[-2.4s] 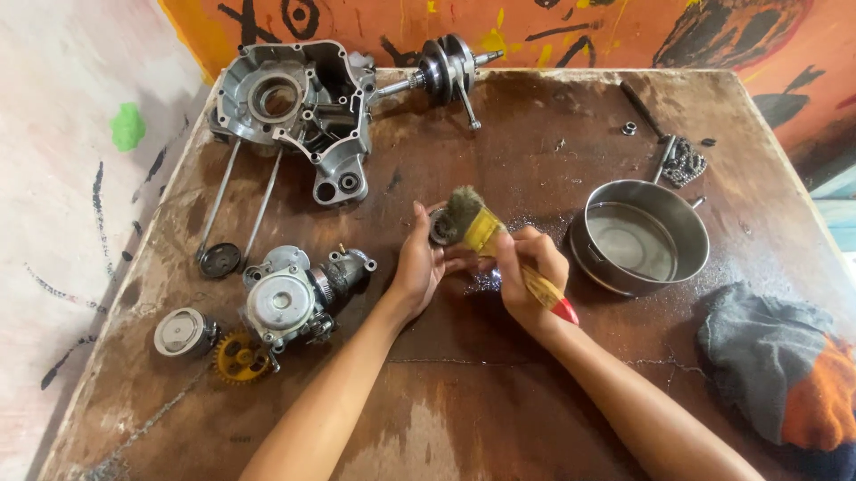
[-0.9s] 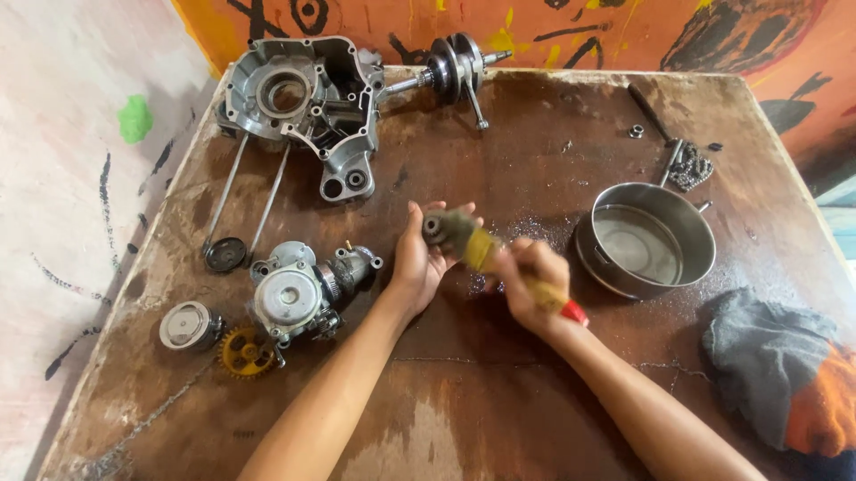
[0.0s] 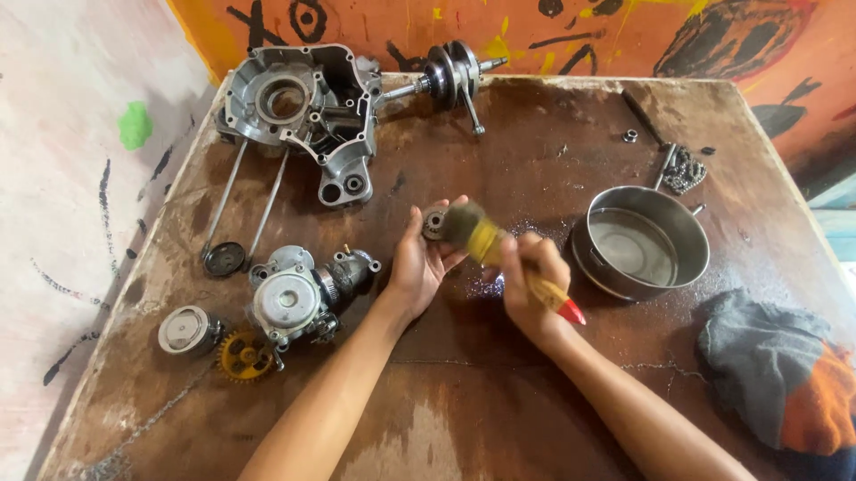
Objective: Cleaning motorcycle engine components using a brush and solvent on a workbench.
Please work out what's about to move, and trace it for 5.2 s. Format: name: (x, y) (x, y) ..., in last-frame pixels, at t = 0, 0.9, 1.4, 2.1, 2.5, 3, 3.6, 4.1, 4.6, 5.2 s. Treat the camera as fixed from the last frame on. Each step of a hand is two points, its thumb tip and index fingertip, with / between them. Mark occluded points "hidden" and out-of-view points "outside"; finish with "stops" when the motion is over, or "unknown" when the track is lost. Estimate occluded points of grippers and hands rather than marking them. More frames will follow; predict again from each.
yellow paintbrush with red tip: (508, 261) (490, 283) (495, 285) (485, 293) (511, 258) (507, 258) (500, 280) (494, 271) (494, 275) (682, 226)
left hand: (407, 208)/(444, 204) (423, 206)/(440, 203) (431, 206)/(437, 202) (428, 207)/(437, 192) (424, 208)/(439, 201) (431, 212)/(439, 201) (434, 214)/(437, 204) (414, 205)/(452, 203) (411, 209)/(438, 213) (456, 226)/(449, 204)
right hand: (492, 252)/(506, 266) (493, 257)/(504, 278) (494, 261)/(507, 274) (486, 270)/(498, 284) (501, 258)/(514, 268) (496, 254)/(506, 270) (500, 261)/(511, 273) (496, 254)/(504, 266) (479, 261)/(492, 263) (669, 199)/(684, 213)

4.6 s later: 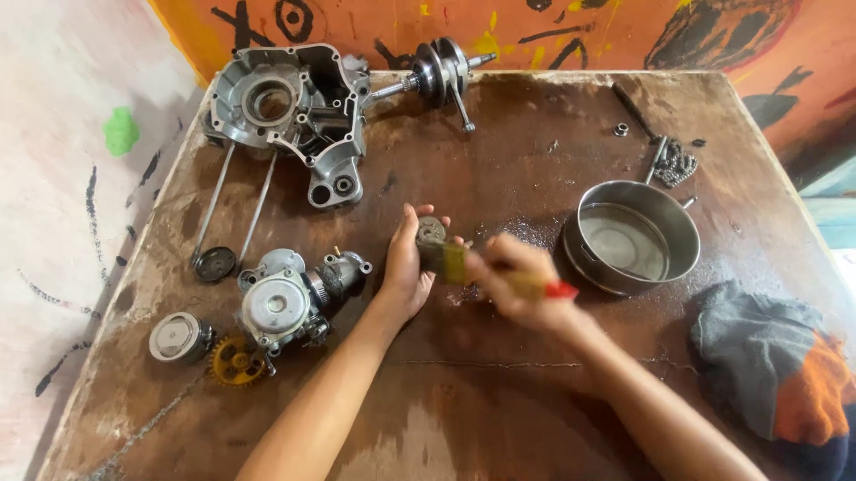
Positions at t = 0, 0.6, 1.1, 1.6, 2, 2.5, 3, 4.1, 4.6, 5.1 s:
yellow paintbrush with red tip: (488, 271) (677, 215) (488, 253) (486, 255) (505, 244) (511, 241) (498, 256) (501, 255) (478, 274) (486, 274)
left hand: (404, 208)/(432, 211) (450, 223)/(442, 201) (418, 209)/(443, 196) (419, 204)/(440, 195) (412, 203)/(433, 195) (421, 206)/(426, 203) (411, 202)/(416, 200) (418, 206)/(424, 197) (397, 199)/(456, 212) (396, 199)/(457, 214)
right hand: (472, 257)/(485, 260) (662, 189)/(678, 202) (486, 229)/(499, 245) (490, 236)/(499, 247) (500, 235)/(511, 251) (509, 228)/(518, 244) (498, 234)/(512, 248) (501, 236)/(509, 246) (478, 250)/(489, 264) (481, 253)/(498, 265)

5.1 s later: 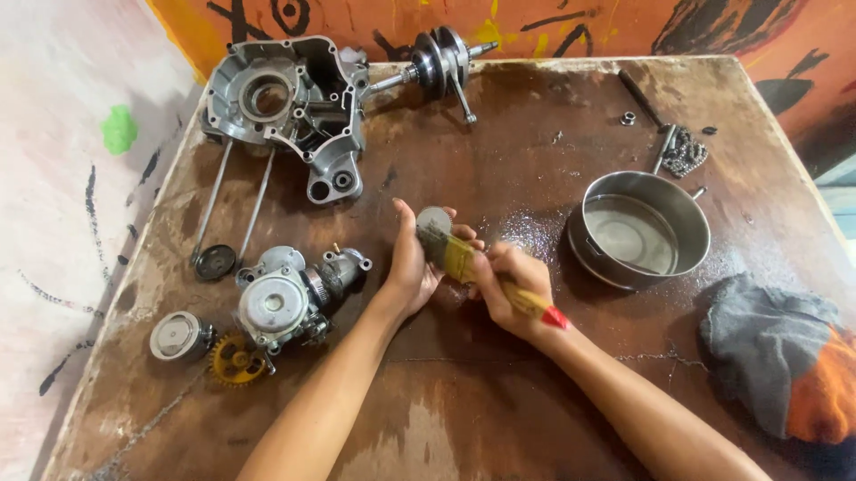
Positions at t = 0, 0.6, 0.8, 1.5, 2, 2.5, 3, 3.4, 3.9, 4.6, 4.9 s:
yellow paintbrush with red tip: (486, 275) (503, 259) (499, 267) (490, 273) (493, 272) (489, 272) (501, 270) (508, 262) (513, 260) (506, 275) (496, 267)
small steel gear: (433, 224) (430, 222) (430, 225) (441, 227) (443, 227) (442, 229) (446, 231) stops
left hand: (395, 199)/(457, 214) (387, 201)/(449, 211) (390, 202)/(448, 212) (408, 201)/(458, 223) (425, 204)/(462, 230) (432, 210)/(460, 222) (432, 213)/(468, 212) (439, 213)/(465, 201) (438, 215)/(449, 194) (440, 213)/(461, 205) (434, 213)/(455, 206)
right hand: (481, 255)/(498, 266) (493, 248)/(505, 260) (485, 251)/(497, 265) (490, 250)/(508, 264) (491, 251)/(505, 265) (483, 259)/(498, 265) (491, 257)/(505, 264) (503, 250)/(514, 264) (511, 244)/(521, 255) (509, 250)/(520, 261) (500, 250)/(514, 257)

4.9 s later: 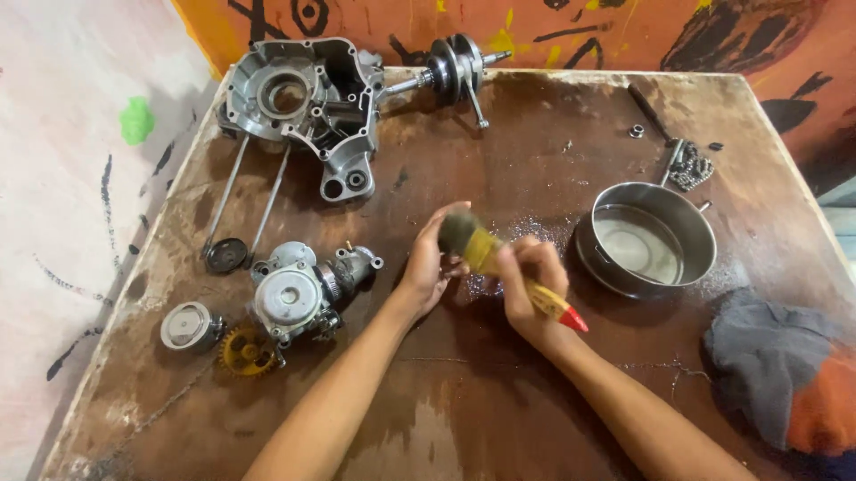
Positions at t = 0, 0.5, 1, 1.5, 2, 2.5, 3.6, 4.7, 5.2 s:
yellow paintbrush with red tip: (506, 269) (515, 272) (521, 259) (513, 271) (512, 269) (691, 214) (511, 264) (514, 259) (520, 261)
left hand: (445, 214)/(465, 207) (429, 205)/(477, 219) (440, 210)/(465, 215) (413, 204)/(465, 210) (409, 201)/(460, 214) (439, 202)/(477, 235) (418, 197)/(468, 203) (421, 199)/(471, 195) (445, 211)/(458, 183)
right hand: (510, 251)/(524, 259) (522, 250)/(534, 264) (520, 247)/(532, 260) (505, 258)/(519, 270) (507, 255)/(520, 270) (660, 187)/(681, 213) (512, 242)/(525, 260) (515, 238)/(527, 253) (522, 241)/(533, 255)

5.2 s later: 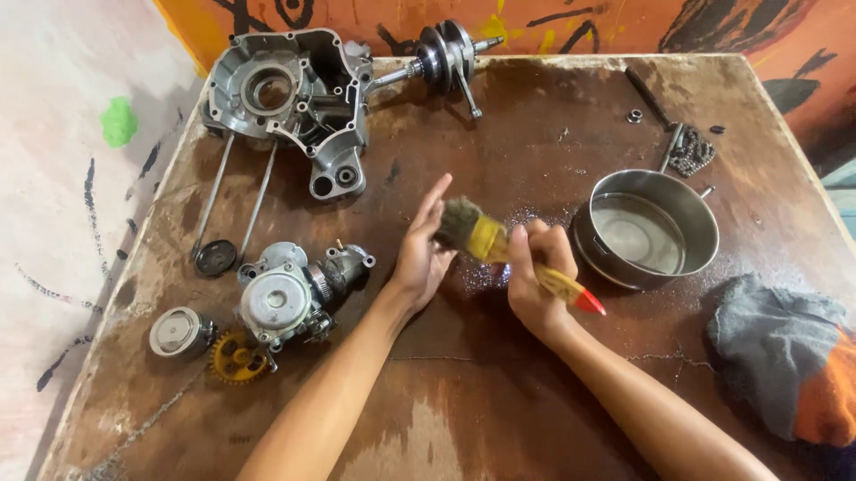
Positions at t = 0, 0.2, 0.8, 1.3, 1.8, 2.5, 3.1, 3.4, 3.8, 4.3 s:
yellow paintbrush with red tip: (514, 255) (510, 278) (498, 264) (510, 255) (501, 256) (517, 256) (492, 282) (513, 255) (496, 268) (511, 250)
small steel gear: (445, 230) (443, 236) (443, 224) (445, 216) (446, 211) (447, 204) (455, 206) (451, 217) stops
left hand: (435, 205)/(449, 176) (444, 207)/(441, 181) (429, 194)/(461, 205) (428, 197)/(457, 202) (427, 197)/(457, 199) (442, 204)/(455, 206) (432, 200)/(453, 204) (435, 202)/(446, 209) (439, 197)/(443, 209) (434, 197)/(456, 215)
right hand: (515, 235)/(526, 249) (516, 253)/(525, 268) (495, 247)/(509, 265) (504, 237)/(515, 255) (496, 239)/(507, 257) (519, 239)/(526, 255) (481, 264)/(498, 283) (507, 243)/(518, 259) (489, 258)/(505, 269) (506, 238)/(521, 247)

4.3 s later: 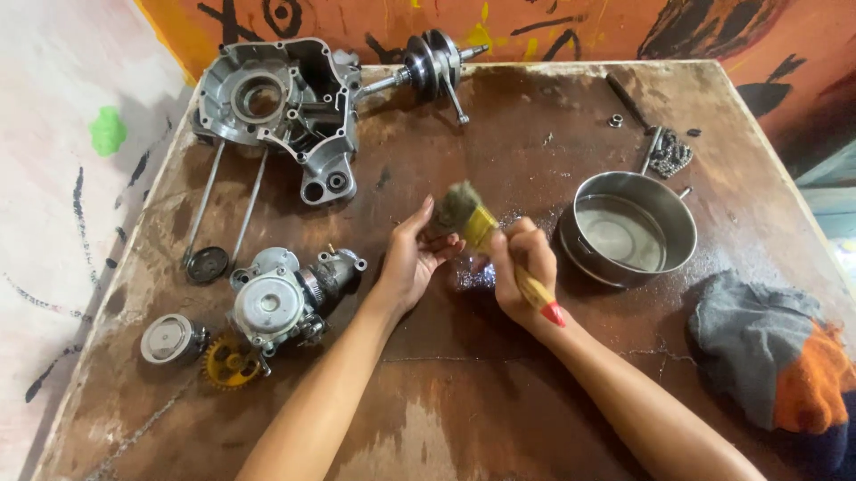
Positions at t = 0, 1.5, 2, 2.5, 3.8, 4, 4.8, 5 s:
yellow paintbrush with red tip: (500, 251) (615, 225) (653, 195) (496, 242) (492, 262) (487, 262) (502, 257) (495, 262)
left hand: (425, 200)/(447, 219) (436, 205)/(456, 209) (425, 208)/(439, 209) (426, 208)/(438, 195) (420, 198)/(451, 203) (415, 197)/(452, 199) (438, 208)/(453, 205) (432, 203)/(453, 209)
right hand: (495, 239)/(509, 248) (592, 186)/(617, 208) (643, 157)/(655, 175) (494, 233)/(507, 252) (498, 239)/(509, 255) (491, 244)/(502, 255) (504, 234)/(515, 247) (500, 245)/(510, 256)

